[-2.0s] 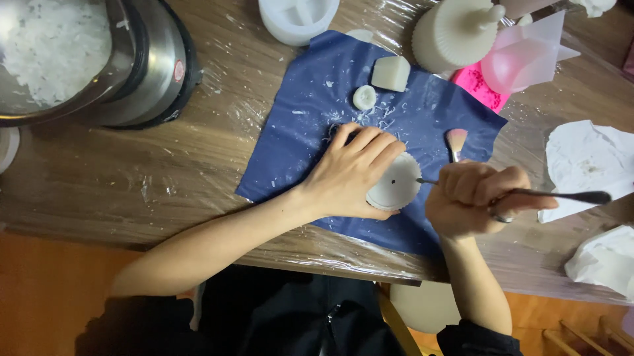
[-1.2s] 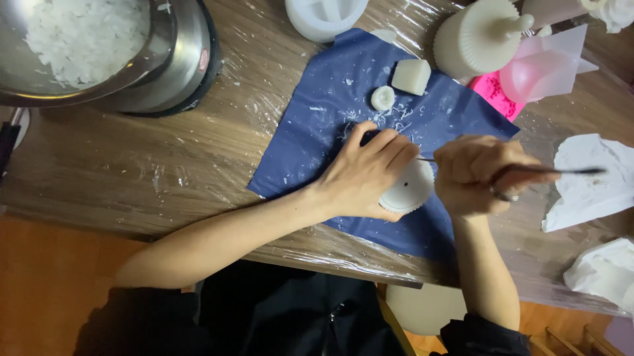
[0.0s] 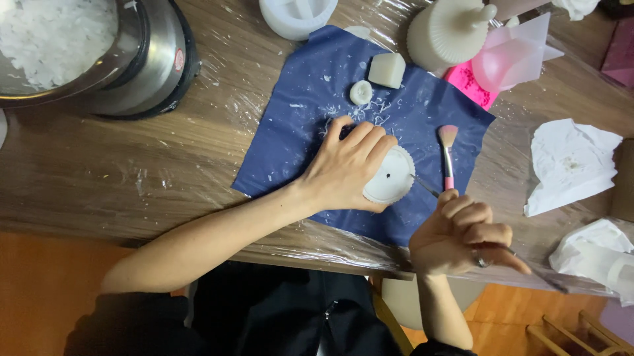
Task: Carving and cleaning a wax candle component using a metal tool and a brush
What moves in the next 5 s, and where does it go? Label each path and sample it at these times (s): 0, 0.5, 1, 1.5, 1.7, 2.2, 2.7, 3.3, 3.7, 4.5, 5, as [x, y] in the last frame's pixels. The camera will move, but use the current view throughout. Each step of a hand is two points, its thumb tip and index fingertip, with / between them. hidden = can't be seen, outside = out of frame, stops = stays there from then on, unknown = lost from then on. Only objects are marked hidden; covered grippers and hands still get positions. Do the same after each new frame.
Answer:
metal carving tool: [487, 237] [505, 168] [491, 172] [481, 177] [444, 177] [506, 173] [503, 229] [459, 272] [443, 280] [464, 232] [509, 161]
left hand: [392, 197]/[389, 143] [392, 219]/[407, 130] [389, 211]/[401, 144] [386, 214]/[407, 148] [384, 202]/[398, 156] [382, 209]/[406, 147] [382, 209]/[404, 149] [385, 205]/[402, 152] [382, 205]/[398, 151] [375, 207]/[394, 152] [382, 213]/[408, 132]
right hand: [520, 274]/[469, 241] [578, 202]/[514, 183] [529, 191]/[458, 183] [513, 189]/[453, 185] [472, 182]/[435, 193] [549, 183]/[484, 185] [517, 257]/[476, 235] [476, 301]/[433, 272] [458, 311]/[419, 277] [521, 270]/[469, 256] [568, 185]/[494, 179]

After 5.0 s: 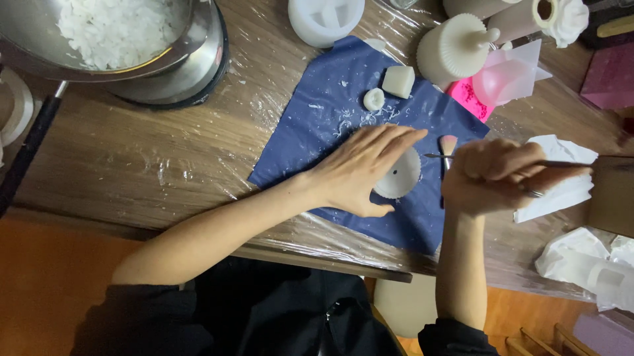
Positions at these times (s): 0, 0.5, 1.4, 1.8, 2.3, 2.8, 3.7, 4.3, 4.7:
white ribbed wax cup with center hole: [395, 172] [397, 171] [398, 170] [397, 170] [397, 171] [395, 170] [401, 132] [391, 129] [391, 129]
metal carving tool: [515, 161] [484, 154] [509, 190] [494, 216] [471, 250] [455, 256] [511, 201] [552, 195] [527, 184]
left hand: [393, 211]/[423, 134] [396, 199]/[409, 139] [385, 189]/[410, 141] [385, 190]/[407, 141] [385, 191]/[404, 142] [380, 189]/[403, 138] [400, 169]/[406, 97] [371, 113]/[409, 109] [367, 109]/[417, 124]
right hand: [568, 181]/[500, 178] [514, 156]/[452, 175] [542, 207]/[478, 204] [518, 236]/[466, 225] [487, 272]/[445, 253] [475, 282]/[430, 260] [557, 219]/[502, 221] [586, 213]/[524, 207] [563, 196]/[509, 199]

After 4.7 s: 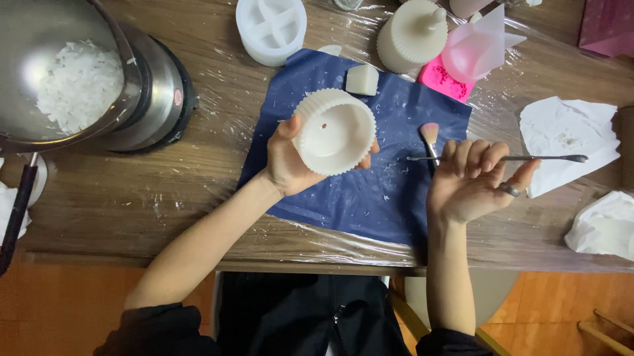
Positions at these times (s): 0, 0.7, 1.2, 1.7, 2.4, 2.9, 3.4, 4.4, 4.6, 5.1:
white ribbed wax cup with center hole: [334, 132] [371, 143] [381, 164] [378, 163] [375, 155] stops
metal carving tool: [497, 158] [523, 156] [527, 151] [493, 160] [449, 117] [453, 118] [481, 167] [441, 227] [494, 185] [477, 138]
left hand: [297, 119]/[365, 120] [385, 179]/[358, 112] [385, 206]/[375, 131] [374, 197]/[384, 123] [377, 188]/[381, 121] [375, 183]/[377, 126] [374, 180]/[376, 123] [376, 179]/[373, 124] [371, 184]/[372, 126] [384, 199]/[391, 122]
right hand: [536, 165]/[484, 177] [559, 167]/[500, 174] [563, 162]/[505, 168] [531, 152]/[457, 167] [502, 126]/[407, 142] [501, 124]/[430, 147] [522, 191]/[449, 183] [471, 259]/[415, 232] [528, 183]/[481, 201] [517, 139]/[444, 167]

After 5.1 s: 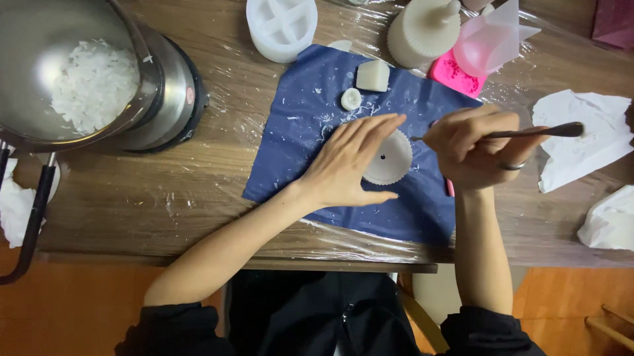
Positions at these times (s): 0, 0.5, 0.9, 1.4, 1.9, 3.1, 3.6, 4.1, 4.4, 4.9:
metal carving tool: [495, 134] [452, 131] [467, 129] [504, 168] [472, 212] [464, 231] [461, 231] [548, 179] [529, 123] [522, 133]
left hand: [395, 197]/[403, 119] [395, 182]/[403, 120] [390, 181]/[400, 122] [388, 183]/[403, 123] [392, 184]/[401, 124] [392, 184]/[397, 126] [393, 182]/[399, 125] [378, 188]/[396, 123] [373, 185]/[410, 130] [397, 184]/[407, 122]
right hand: [540, 135]/[460, 164] [506, 131]/[439, 160] [519, 133]/[451, 156] [553, 192]/[471, 194] [514, 246]/[442, 221] [494, 263]/[433, 234] [490, 263]/[430, 234] [627, 217]/[554, 206] [567, 144]/[522, 141] [569, 144]/[484, 153]

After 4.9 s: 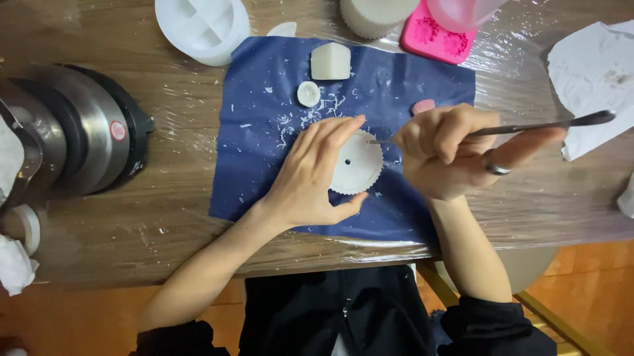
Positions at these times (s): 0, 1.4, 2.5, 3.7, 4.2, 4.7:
metal carving tool: [489, 131] [467, 217] [521, 66] [480, 94] [469, 98] [468, 104]
left hand: [366, 190]/[360, 122] [368, 182]/[364, 126] [370, 245]/[346, 175] [320, 296]/[301, 266] [313, 293]/[276, 278] [320, 304]/[290, 274]
right hand: [548, 150]/[450, 156] [504, 260]/[427, 224] [606, 27]/[516, 79] [501, 55]/[472, 81] [486, 62]/[469, 80] [473, 75]/[473, 89]

